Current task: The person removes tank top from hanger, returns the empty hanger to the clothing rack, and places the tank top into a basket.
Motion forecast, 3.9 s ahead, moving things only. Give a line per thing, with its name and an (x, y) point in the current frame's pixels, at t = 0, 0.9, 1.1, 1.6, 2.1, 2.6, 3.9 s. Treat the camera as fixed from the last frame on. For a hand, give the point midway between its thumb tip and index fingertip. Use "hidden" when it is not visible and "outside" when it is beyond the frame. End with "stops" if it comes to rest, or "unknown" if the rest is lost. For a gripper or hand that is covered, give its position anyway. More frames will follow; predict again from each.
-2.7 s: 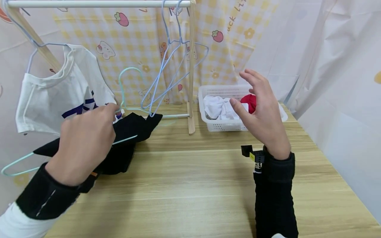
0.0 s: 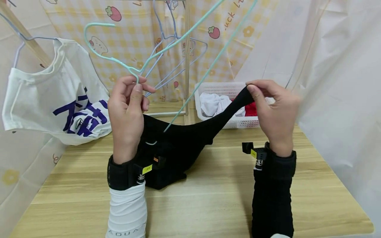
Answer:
black tank top: (176, 147) (175, 152) (175, 152) (168, 151) stops
mint green hanger: (138, 73) (145, 74) (142, 75) (61, 71) (49, 79) (92, 78) (133, 28)
left hand: (139, 81) (148, 84) (143, 84) (74, 81) (54, 89) (85, 88) (120, 30)
right hand: (247, 84) (186, 133) (187, 135) (201, 123) (207, 120) (210, 118) (211, 119)

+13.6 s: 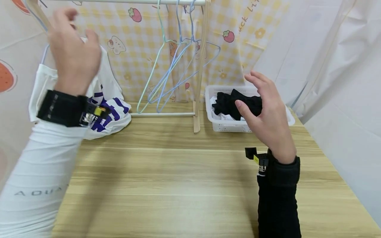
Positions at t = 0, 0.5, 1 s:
white tank top with purple print: (98, 96) (98, 96) (89, 86)
light blue hanger: (46, 30) (46, 30) (56, 31)
left hand: (78, 17) (48, 47) (46, 45)

